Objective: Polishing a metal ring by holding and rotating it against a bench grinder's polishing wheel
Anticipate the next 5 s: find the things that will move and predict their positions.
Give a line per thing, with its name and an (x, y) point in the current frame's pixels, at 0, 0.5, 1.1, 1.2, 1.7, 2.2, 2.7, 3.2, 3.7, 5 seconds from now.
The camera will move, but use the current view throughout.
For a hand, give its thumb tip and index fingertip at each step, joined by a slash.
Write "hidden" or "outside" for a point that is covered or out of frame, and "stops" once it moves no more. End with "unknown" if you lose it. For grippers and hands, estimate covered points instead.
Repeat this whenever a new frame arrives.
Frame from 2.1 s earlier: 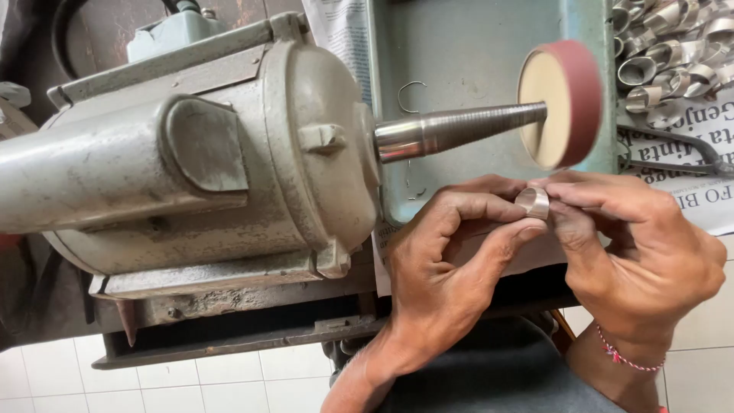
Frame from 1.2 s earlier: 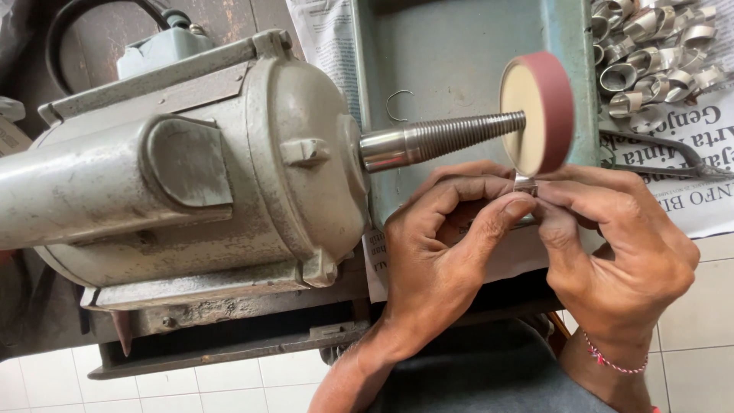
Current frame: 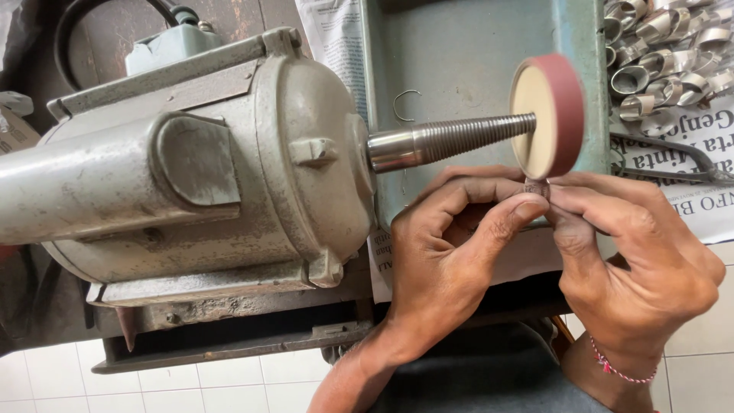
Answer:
wide silver ring: (537, 188) (535, 198) (535, 207) (536, 200) (542, 190) (540, 193) (537, 196) (535, 189) hidden (536, 185)
left hand: (529, 199)/(534, 195) (530, 221)/(529, 207) (536, 228)/(533, 216) (536, 221)/(536, 207) (535, 205)/(541, 193) (528, 189)/(528, 181) (538, 216)/(538, 205) (530, 205)/(535, 193) (517, 181)/(523, 174) (529, 195)/(528, 185)
right hand: (569, 195)/(560, 194) (560, 199)/(560, 205) (562, 206)/(560, 211) (566, 207)/(561, 206) (572, 194)/(564, 195) (560, 180)/(556, 184) (568, 203)/(560, 201) (567, 196)/(553, 190) (550, 177)/(552, 181) (561, 181)/(551, 185)

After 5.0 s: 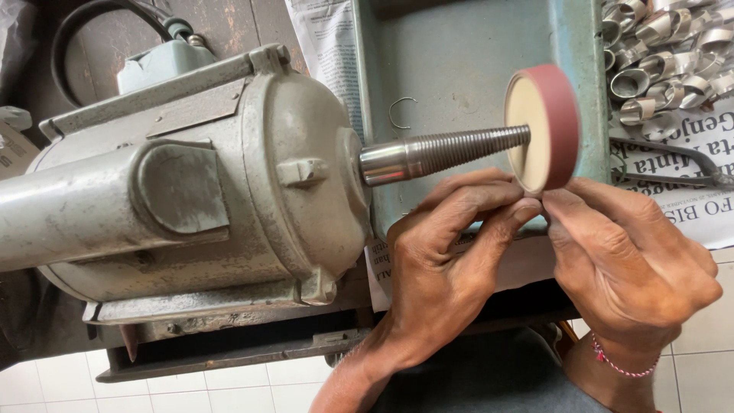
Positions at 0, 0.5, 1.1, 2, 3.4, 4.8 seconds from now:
wide silver ring: (533, 196) (535, 222) (526, 216) (530, 195) (542, 232) (528, 214)
left hand: (526, 207)/(525, 197) (518, 245)/(530, 228) (524, 244)/(524, 223) (515, 203)/(525, 200) (520, 257)/(528, 238) (516, 210)/(529, 200)
right hand: (560, 191)/(549, 194) (560, 219)/(560, 210) (556, 220)/(546, 220) (562, 190)/(550, 199) (557, 243)/(565, 214) (548, 229)/(560, 218)

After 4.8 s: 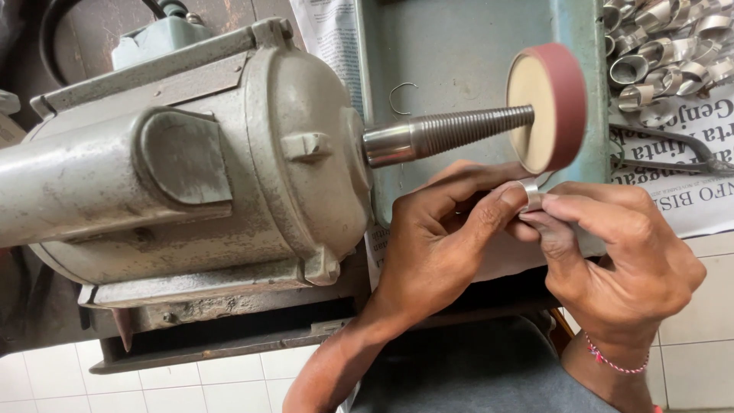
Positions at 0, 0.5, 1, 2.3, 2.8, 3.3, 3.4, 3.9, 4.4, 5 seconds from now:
wide silver ring: (529, 196) (532, 184) (531, 180) (525, 180) (529, 182) (524, 181) (522, 180) (524, 178) (524, 183) (527, 184)
left hand: (517, 191)/(530, 182) (516, 174)/(528, 171) (519, 167)/(526, 182) (511, 163)/(518, 186) (522, 205)/(523, 168) (521, 201)/(524, 165) (519, 199)/(522, 165) (520, 192)/(523, 176) (517, 196)/(525, 167) (525, 207)/(522, 162)
right hand: (548, 211)/(559, 200) (545, 189)/(560, 188) (550, 183)/(554, 183) (542, 176)/(554, 178) (556, 187)/(556, 187) (553, 186)/(551, 181) (555, 182)/(551, 181) (556, 180)/(554, 190) (553, 183)/(548, 187) (550, 186)/(545, 187)

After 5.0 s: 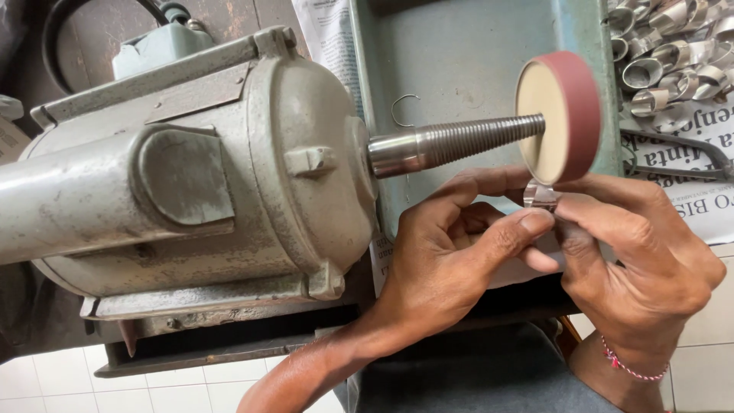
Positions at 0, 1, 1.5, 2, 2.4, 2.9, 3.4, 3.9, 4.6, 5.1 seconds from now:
wide silver ring: (540, 196) (539, 186) (536, 183) (542, 210) (547, 198) (542, 189) (536, 188) (539, 185) (542, 212) (539, 210)
left hand: (539, 222)/(534, 172) (546, 205)/(531, 174) (546, 196)/(533, 169) (546, 235)/(540, 194) (551, 224)/(543, 179) (551, 205)/(542, 168) (545, 210)/(529, 171) (550, 203)/(532, 171) (546, 240)/(546, 197) (544, 236)/(541, 198)
right hand: (564, 198)/(558, 199) (582, 182)/(566, 186) (578, 178)/(564, 185) (567, 211)/(559, 206) (571, 203)/(566, 199) (561, 185)/(560, 184) (570, 193)/(560, 193) (566, 182)/(558, 184) (575, 214)/(559, 216) (564, 226)/(554, 214)

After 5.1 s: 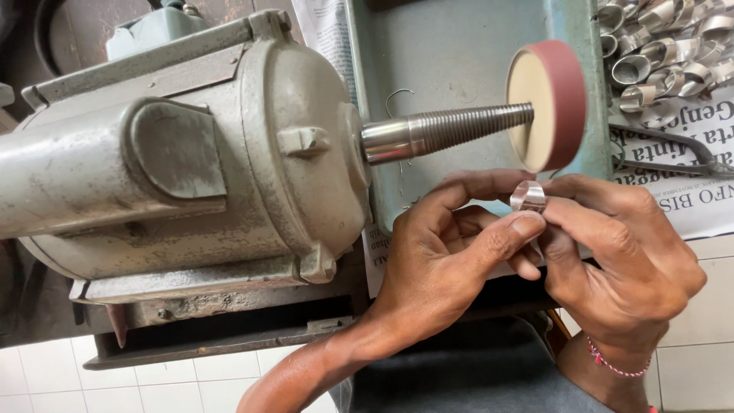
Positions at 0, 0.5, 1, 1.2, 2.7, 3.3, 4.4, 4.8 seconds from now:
wide silver ring: (528, 197) (534, 180) (525, 174) (518, 187) (514, 189) (514, 175) (510, 164) (507, 160)
left hand: (532, 221)/(530, 186) (544, 198)/(532, 166) (529, 192)/(517, 164) (519, 211)/(524, 170) (505, 206)/(505, 169) (504, 192)/(504, 169) (503, 184)/(501, 165) (504, 180)/(503, 163)
right hand: (552, 212)/(542, 201) (566, 183)/(551, 181) (569, 181)/(546, 180) (538, 199)/(535, 192) (547, 185)/(544, 189) (544, 174)/(544, 179) (542, 164)/(548, 178) (542, 163)/(551, 181)

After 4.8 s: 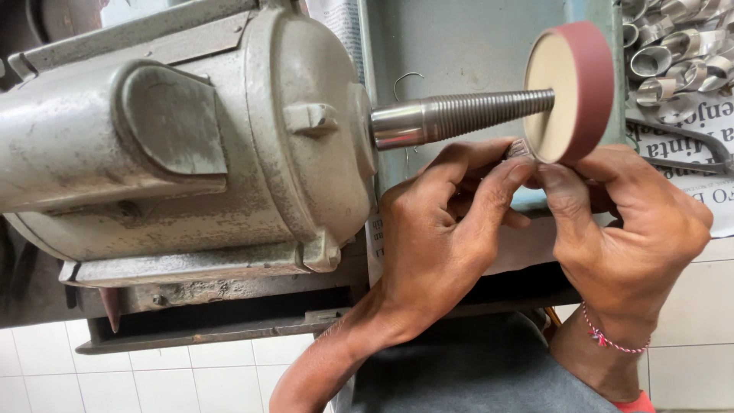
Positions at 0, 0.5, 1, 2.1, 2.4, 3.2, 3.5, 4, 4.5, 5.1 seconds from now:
wide silver ring: (521, 150) (520, 189) (521, 207) (525, 170) (526, 164) (530, 159) (528, 156) (521, 149) (526, 189) (528, 168)
left hand: (520, 170)/(518, 153) (504, 203)/(509, 164) (512, 229)/(506, 192) (515, 185)/(507, 162) (515, 181)/(506, 159) (519, 173)/(512, 153) (521, 171)/(513, 151) (516, 163)/(513, 143) (520, 209)/(504, 183) (519, 183)/(509, 163)
right hand: (556, 156)/(564, 175) (548, 192)/(549, 185) (552, 203)/(547, 193) (549, 169)/(555, 173) (551, 168)/(554, 172) (560, 162)/(561, 172) (558, 160)/(560, 169) (555, 149)/(560, 164) (551, 173)/(540, 170) (557, 169)/(550, 168)

